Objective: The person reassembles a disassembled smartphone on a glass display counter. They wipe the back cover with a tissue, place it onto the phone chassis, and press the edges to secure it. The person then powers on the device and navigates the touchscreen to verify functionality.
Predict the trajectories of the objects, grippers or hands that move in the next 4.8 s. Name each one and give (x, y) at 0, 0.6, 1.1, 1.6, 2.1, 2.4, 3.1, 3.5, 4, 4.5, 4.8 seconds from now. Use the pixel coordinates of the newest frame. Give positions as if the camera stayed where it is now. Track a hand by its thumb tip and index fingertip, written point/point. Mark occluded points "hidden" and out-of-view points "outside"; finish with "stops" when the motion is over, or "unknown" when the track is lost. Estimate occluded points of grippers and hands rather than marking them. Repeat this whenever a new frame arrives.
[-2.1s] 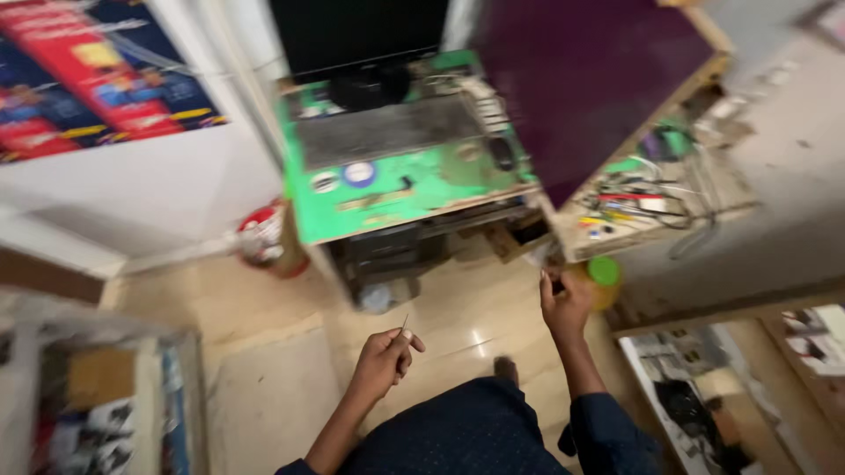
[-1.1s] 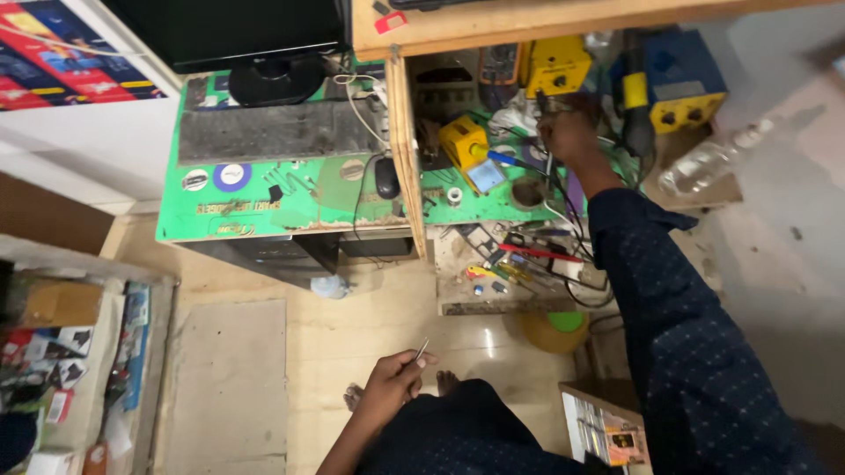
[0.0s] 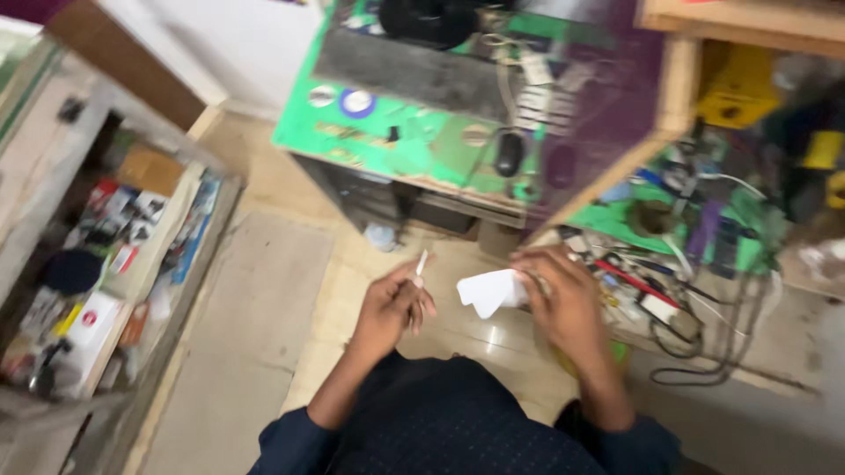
thin metal tweezers: (421, 265) (109, 245) (19, 259) hidden hidden hidden hidden hidden hidden outside outside
white tissue: (490, 290) (128, 255) (13, 237) outside outside outside outside outside outside outside outside
left hand: (419, 281)/(433, 259) (126, 260)/(148, 257) outside/(36, 241) outside outside outside outside outside outside outside outside
right hand: (526, 279)/(523, 271) (123, 237)/(128, 240) (29, 224)/(25, 230) outside outside outside outside outside outside outside outside

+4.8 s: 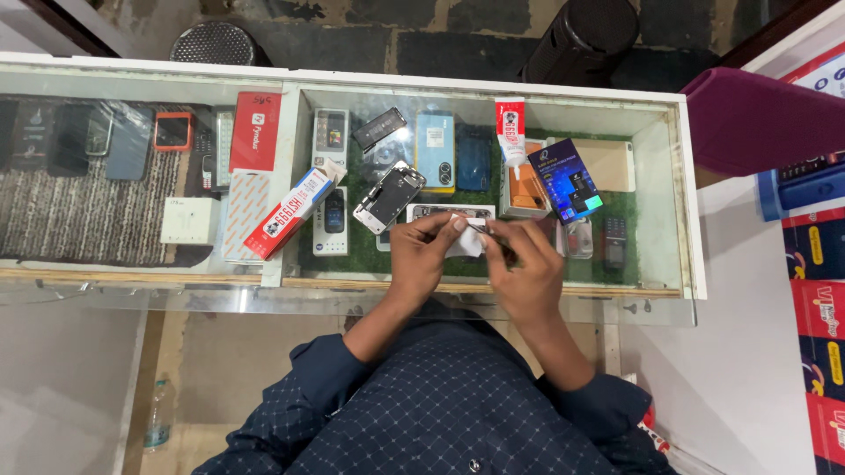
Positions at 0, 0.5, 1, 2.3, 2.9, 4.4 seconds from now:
thin metal tweezers: (483, 231) (494, 232) (529, 269) (485, 191) (470, 182) (508, 220)
white tissue: (466, 239) (462, 234) (486, 242) (456, 204) (445, 199) (457, 185)
phone cover panel with white frame: (389, 197) (389, 197) (389, 197) (397, 187) (399, 186) (429, 215)
left hand: (463, 222)/(467, 217) (457, 219)/(467, 214) (483, 227)/(496, 224) (413, 208)/(383, 165) (409, 208)/(381, 175) (443, 211)/(445, 193)
right hand: (484, 237)/(490, 223) (479, 244)/(481, 230) (494, 273)/(499, 203) (455, 189)/(458, 186) (440, 184)/(442, 179) (468, 194)/(467, 187)

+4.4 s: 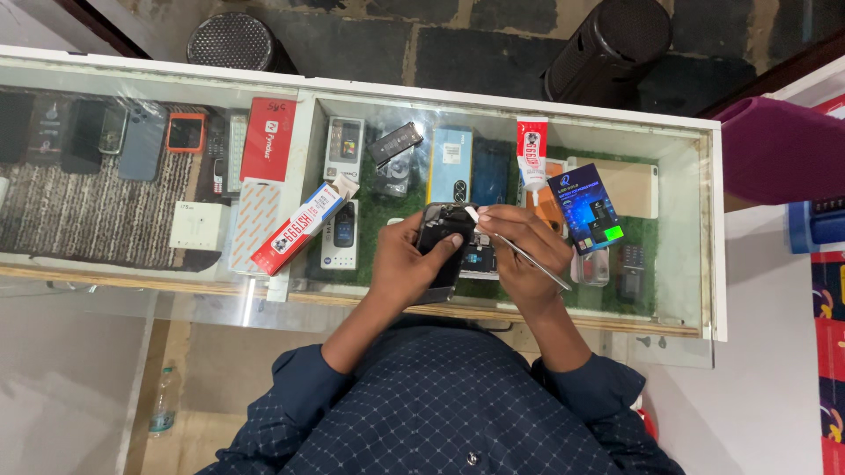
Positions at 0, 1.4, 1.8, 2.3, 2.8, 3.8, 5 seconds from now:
thin metal tweezers: (526, 256) (523, 265) (567, 237) (546, 252) (536, 260) (527, 257) (564, 220)
white tissue: (474, 215) (477, 217) (513, 223) (486, 225) (484, 223) (474, 224) (513, 218)
phone cover panel with white frame: (442, 251) (446, 250) (448, 260) (452, 263) (451, 256) (454, 258) (455, 266)
left hand: (457, 238)/(460, 218) (461, 242)/(464, 224) (463, 245)/(467, 230) (468, 252)/(473, 231) (467, 248)/(472, 230) (472, 252)/(476, 240) (473, 254)/(477, 239)
right hand: (484, 225)/(484, 219) (486, 230)/(484, 223) (524, 215)/(530, 210) (499, 230)/(498, 225) (492, 235)/(490, 229) (484, 235)/(482, 229) (530, 208)/(532, 204)

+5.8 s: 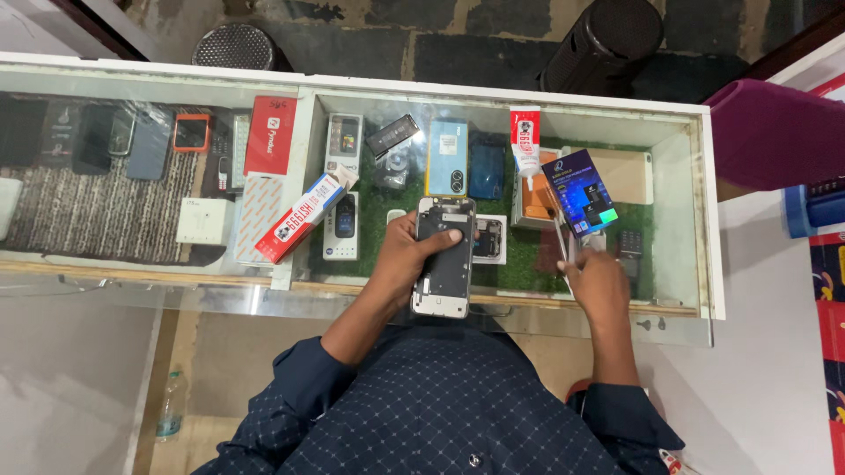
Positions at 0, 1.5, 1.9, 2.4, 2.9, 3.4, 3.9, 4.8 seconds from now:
white tissue: (594, 244) (588, 271) stops
phone cover panel with white frame: (444, 256) (483, 278) (497, 224) (496, 239) (456, 219) stops
left hand: (457, 235)/(459, 221) (423, 241)/(456, 242) (374, 213)/(384, 205) (413, 217)/(410, 224) (422, 221)/(423, 209) (423, 227)/(431, 202) (426, 228)/(435, 210) (431, 234)/(426, 221)
right hand: (561, 263)/(579, 265) (539, 274)/(457, 281) (532, 225)/(483, 215) (507, 256)/(500, 232) (490, 238)/(476, 213) (480, 229)/(472, 221) (480, 224)/(472, 219) (478, 218)/(470, 215)

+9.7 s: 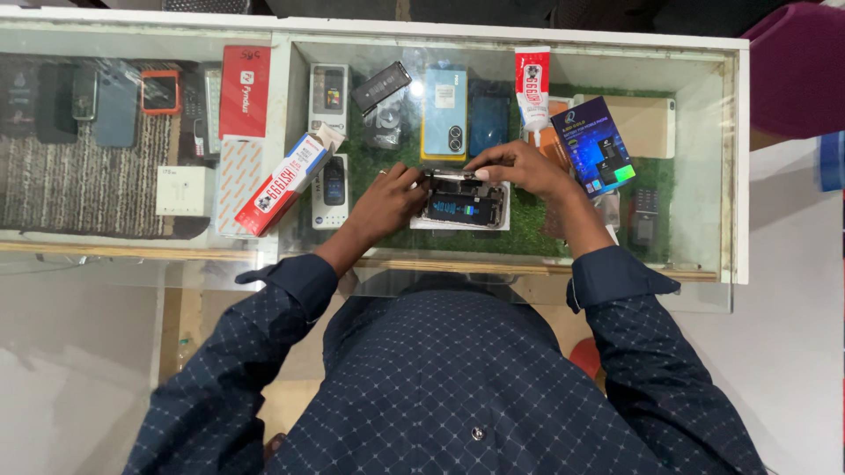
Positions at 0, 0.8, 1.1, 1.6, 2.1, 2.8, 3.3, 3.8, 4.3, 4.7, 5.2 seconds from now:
phone cover panel with white frame: (454, 178) (459, 183) (456, 179) (455, 179) (460, 182) (461, 182) (463, 183) (470, 183) stops
left hand: (423, 205)/(426, 186) (411, 183)/(410, 162) (412, 178)/(427, 159) (423, 181)/(430, 166) (424, 179)/(430, 169) (427, 183)/(430, 171) stops
right hand: (478, 177)/(468, 171) (479, 180)/(470, 173) (476, 184)/(470, 174) (474, 190)/(470, 176) (478, 188)/(471, 177) (497, 191)/(492, 178) (494, 192)/(491, 174) (481, 217)/(474, 201) (479, 204)/(467, 188) stops

